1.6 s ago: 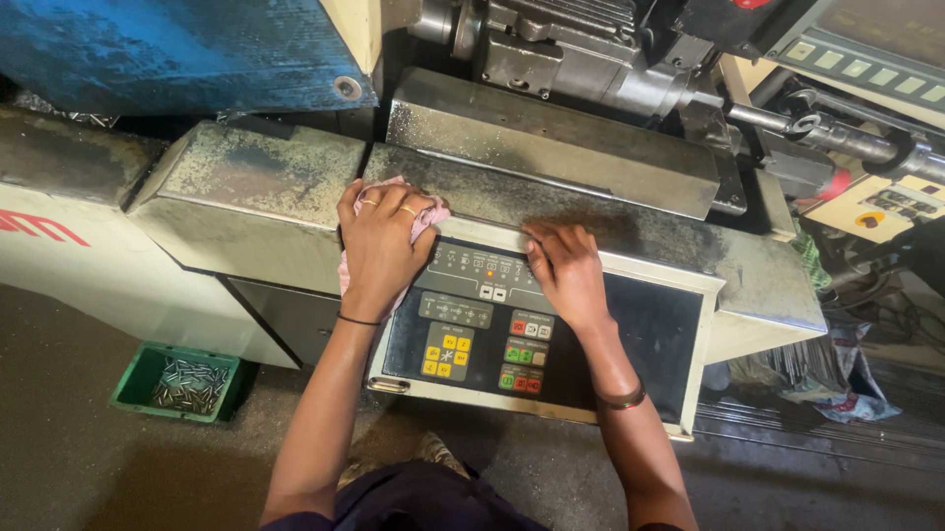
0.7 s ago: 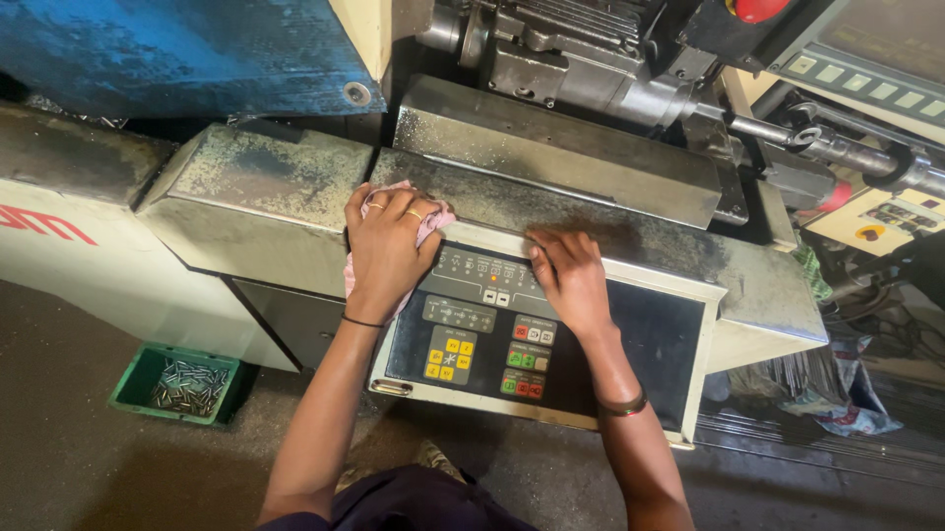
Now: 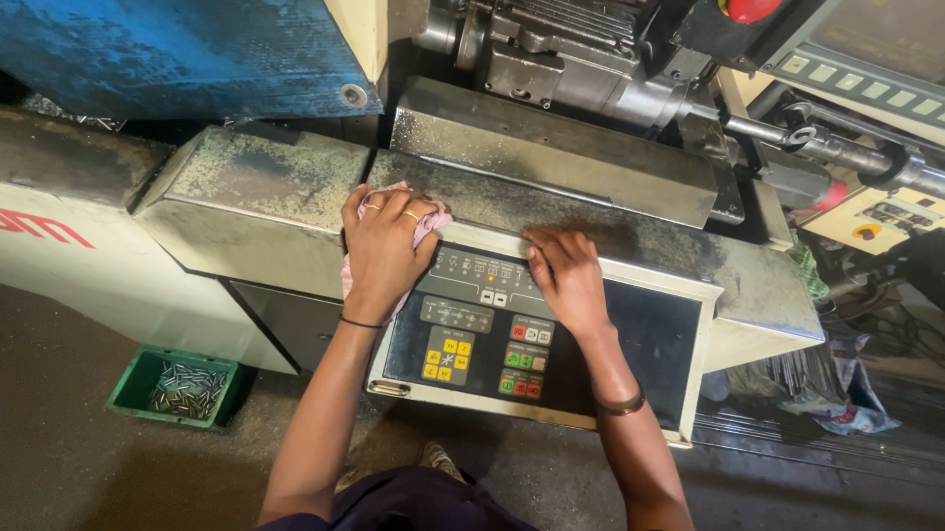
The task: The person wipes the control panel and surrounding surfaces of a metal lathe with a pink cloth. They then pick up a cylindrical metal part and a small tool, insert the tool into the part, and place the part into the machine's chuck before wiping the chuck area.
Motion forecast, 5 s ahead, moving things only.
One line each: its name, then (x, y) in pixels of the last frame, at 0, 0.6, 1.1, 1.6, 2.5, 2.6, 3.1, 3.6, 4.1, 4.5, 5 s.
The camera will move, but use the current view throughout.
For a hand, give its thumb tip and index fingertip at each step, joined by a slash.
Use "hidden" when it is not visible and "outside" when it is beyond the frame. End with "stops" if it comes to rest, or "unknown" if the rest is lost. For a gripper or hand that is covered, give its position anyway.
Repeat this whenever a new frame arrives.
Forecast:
right hand: (529, 252)/(531, 234) (528, 251)/(530, 235) (528, 250)/(529, 235) (528, 251)/(528, 234) (513, 274)/(530, 234) (509, 277)/(531, 233) (514, 350)/(545, 254) (526, 371)/(535, 273) (546, 392)/(549, 293) (547, 394)/(544, 299) (489, 305)/(479, 260)

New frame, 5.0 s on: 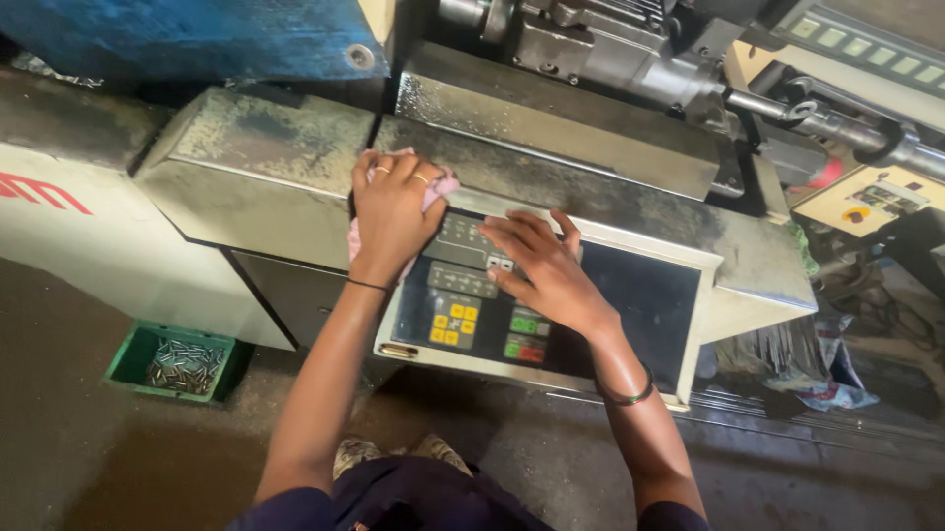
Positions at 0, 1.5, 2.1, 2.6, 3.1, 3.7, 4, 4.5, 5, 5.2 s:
pink cloth: (433, 186) (376, 196) (261, 156) outside outside outside outside outside outside outside
blue splash guard sheet: (192, 38) (192, 38) (192, 38) (192, 38) (193, 61) (133, 51) outside outside outside outside
left hand: (442, 194)/(441, 178) (400, 200)/(398, 150) (289, 152)/(291, 98) outside outside outside outside outside outside outside
right hand: (491, 275)/(481, 229) (417, 149)/(416, 131) (382, 127)/(386, 103) outside outside outside unknown

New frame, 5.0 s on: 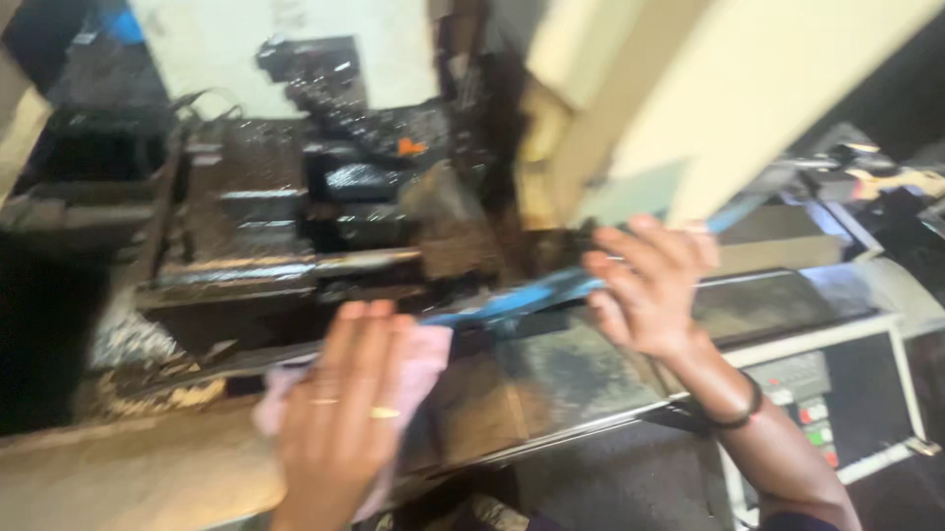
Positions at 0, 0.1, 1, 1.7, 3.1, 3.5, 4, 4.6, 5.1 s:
pink cloth: (399, 376) (420, 391) (685, 331) (695, 298) (686, 310) (685, 310) (685, 312) (687, 307) (684, 302)
blue splash guard sheet: (480, 310) (494, 307) (663, 276) stops
left hand: (388, 367)/(390, 319) (408, 377)/(408, 326) (725, 333)/(745, 299) (727, 303)/(730, 278) (726, 307)/(724, 287) (727, 306)/(722, 289) (727, 306)/(724, 289) (726, 303)/(725, 283) (726, 300)/(723, 279)
right hand: (590, 291)/(589, 262) (608, 307)/(603, 279) (782, 314)/(774, 301) (571, 172)/(564, 159) (539, 157)/(531, 140) (540, 150)/(532, 132) (540, 151)/(534, 131) (537, 156)/(531, 139) (538, 159)/(531, 144)

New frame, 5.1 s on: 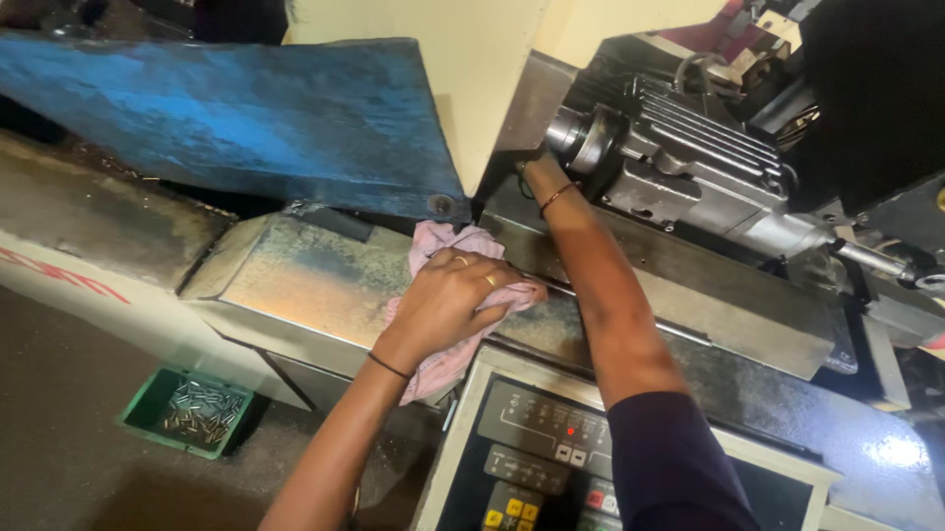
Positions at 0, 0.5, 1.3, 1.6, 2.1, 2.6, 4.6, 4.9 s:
pink cloth: (447, 280) (458, 285) (461, 295) (473, 273) (477, 277) (482, 270) hidden (530, 299)
steel bar feeder tube: (893, 267) (893, 267) (893, 267) (893, 267) (893, 267) outside outside outside
right hand: (484, 116)/(489, 100) (480, 103)/(484, 89) (503, 127)/(511, 116) (624, 214)/(631, 194) (862, 309)/(874, 294) (859, 276)/(870, 271) (909, 389)/(935, 377) (905, 426)/(921, 409)

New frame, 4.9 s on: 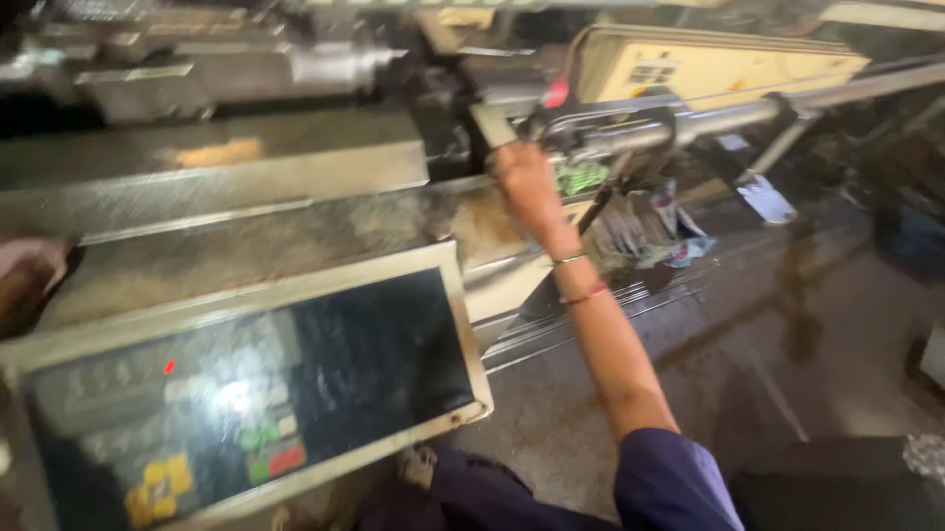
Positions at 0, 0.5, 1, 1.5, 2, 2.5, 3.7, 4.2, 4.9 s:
pink cloth: (33, 268) outside outside outside (124, 203) outside outside outside outside
steel bar feeder tube: (657, 130) (655, 126) (605, 132) (539, 164) (539, 164) hidden hidden hidden hidden
left hand: (98, 244)/(105, 239) (62, 237)/(33, 214) (92, 231)/(53, 199) outside outside outside outside outside outside
right hand: (505, 171)/(501, 151) (484, 172)/(504, 148) (471, 167)/(486, 147) (362, 217)/(354, 192) (17, 286)/(63, 187) outside outside outside outside

